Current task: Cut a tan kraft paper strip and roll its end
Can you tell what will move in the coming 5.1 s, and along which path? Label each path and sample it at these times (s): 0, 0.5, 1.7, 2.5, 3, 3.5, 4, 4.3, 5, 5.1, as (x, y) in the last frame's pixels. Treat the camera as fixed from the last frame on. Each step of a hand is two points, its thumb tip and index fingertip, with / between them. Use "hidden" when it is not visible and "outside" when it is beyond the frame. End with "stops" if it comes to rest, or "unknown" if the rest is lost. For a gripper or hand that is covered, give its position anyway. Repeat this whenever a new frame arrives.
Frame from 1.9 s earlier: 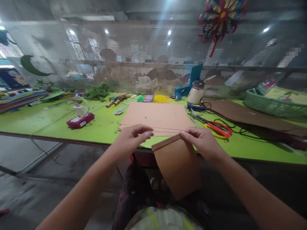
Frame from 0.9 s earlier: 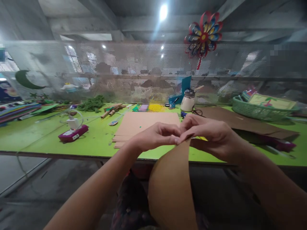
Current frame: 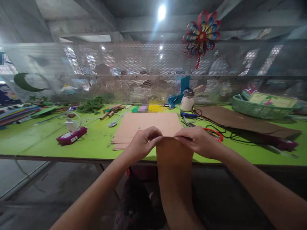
tan kraft paper strip: (176, 185) (185, 186) (182, 193) (190, 197) (191, 197) (192, 198) (196, 193) (187, 192) (168, 185) (164, 183)
left hand: (163, 138)/(164, 139) (167, 142)/(171, 138) (172, 148)/(170, 159) (164, 167)/(171, 166) (164, 171)/(176, 164) (171, 168)/(175, 172) (171, 166)/(176, 172) (169, 164)/(172, 167) (153, 158)/(157, 152) (153, 157)/(156, 151)
right hand: (178, 139)/(174, 142) (185, 140)/(178, 138) (179, 150)/(174, 151) (191, 166)/(184, 162) (189, 165)/(182, 164) (187, 163)/(182, 164) (183, 159)/(178, 161) (180, 162)/(174, 160) (182, 145)/(180, 145) (184, 144)/(181, 145)

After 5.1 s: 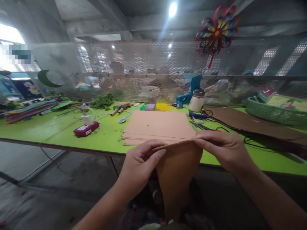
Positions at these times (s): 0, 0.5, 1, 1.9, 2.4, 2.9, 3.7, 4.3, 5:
tan kraft paper strip: (177, 179) (177, 176) (178, 182) (177, 180) (174, 183) (168, 186) (170, 187) (176, 180) (174, 162)
left hand: (166, 153)/(168, 148) (165, 154)/(168, 150) (162, 155)/(164, 150) (170, 154)/(173, 151) (164, 158)/(168, 163) (161, 165)/(165, 166) (151, 163)/(151, 170) (158, 154)/(151, 161) (160, 126)/(155, 132)
right hand: (196, 143)/(193, 144) (202, 150)/(199, 148) (199, 145)/(197, 146) (187, 151)/(187, 155) (181, 156)/(181, 161) (181, 160)/(180, 164) (190, 164)/(192, 169) (197, 157)/(200, 161) (181, 125)/(177, 125)

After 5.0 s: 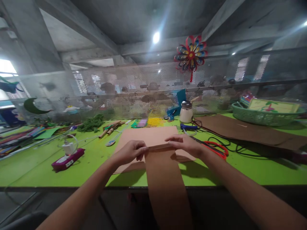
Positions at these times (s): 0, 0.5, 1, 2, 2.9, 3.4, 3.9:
tan kraft paper strip: (166, 193) (167, 183) (169, 185) (169, 193) (169, 201) (167, 202) (169, 204)
left hand: (149, 148)/(144, 156) (150, 150)/(147, 156) (157, 151)/(158, 155) (163, 161)/(165, 165) (156, 158)/(156, 163) (154, 158)/(155, 159) (154, 159)/(152, 157)
right hand: (169, 145)/(166, 144) (168, 146)/(170, 151) (167, 148)/(168, 152) (168, 162)/(163, 162) (166, 157)/(165, 159) (168, 157)/(164, 155) (170, 156)/(166, 153)

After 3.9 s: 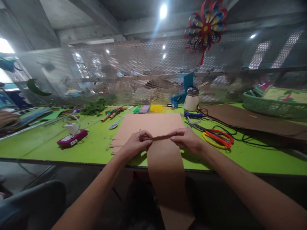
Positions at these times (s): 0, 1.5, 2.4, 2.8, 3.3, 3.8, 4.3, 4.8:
tan kraft paper strip: (167, 183) (172, 189) (175, 188) (174, 189) (175, 189) (170, 186) (170, 186) (177, 193)
left hand: (155, 142)/(152, 141) (160, 148)/(163, 148) (161, 148)/(165, 148) (161, 148)/(164, 148) (164, 147)/(164, 147) (164, 146)/(163, 149) (151, 150)/(149, 155) (151, 150)/(145, 159)
right hand: (171, 140)/(166, 137) (170, 145)/(167, 146) (168, 144)/(167, 145) (168, 144)/(168, 148) (168, 144)/(169, 148) (167, 145)/(165, 147) (167, 144)/(169, 150) (169, 142)/(174, 147)

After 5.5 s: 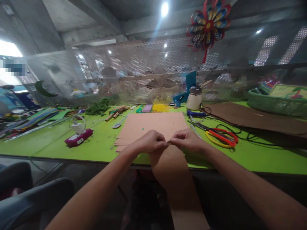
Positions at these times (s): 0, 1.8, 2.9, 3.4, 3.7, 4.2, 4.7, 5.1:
tan kraft paper strip: (179, 190) (167, 177) (167, 182) (170, 181) (173, 184) (169, 184) stops
right hand: (172, 141)/(174, 145) (179, 138)/(180, 142) (174, 138)/(168, 137) (174, 137)/(166, 135) (170, 138)/(165, 138) (173, 144)/(168, 138) (172, 141)/(171, 142) (172, 141)/(171, 142)

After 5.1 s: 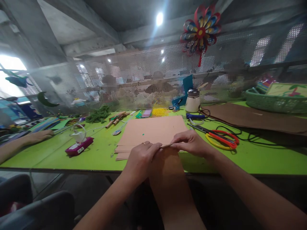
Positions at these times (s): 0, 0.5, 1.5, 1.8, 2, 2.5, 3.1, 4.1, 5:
tan kraft paper strip: (173, 192) (174, 192) (179, 192) (179, 193) (181, 192) (178, 190) (172, 188) (178, 187) (165, 170)
left hand: (161, 151)/(162, 148) (160, 152)/(163, 152) (157, 150)/(158, 152) (155, 152)/(155, 153) (157, 152)/(156, 154) (155, 149)/(151, 156) (163, 145)/(166, 142) (154, 148)/(154, 153) (168, 142)/(170, 146)
right hand: (172, 147)/(171, 148) (172, 149)/(171, 149) (171, 147)/(169, 147) (171, 146)/(170, 147) (171, 146)/(171, 148) (170, 145)/(171, 148) (170, 141)/(172, 145) (172, 137)/(173, 144) (175, 139)/(175, 140)

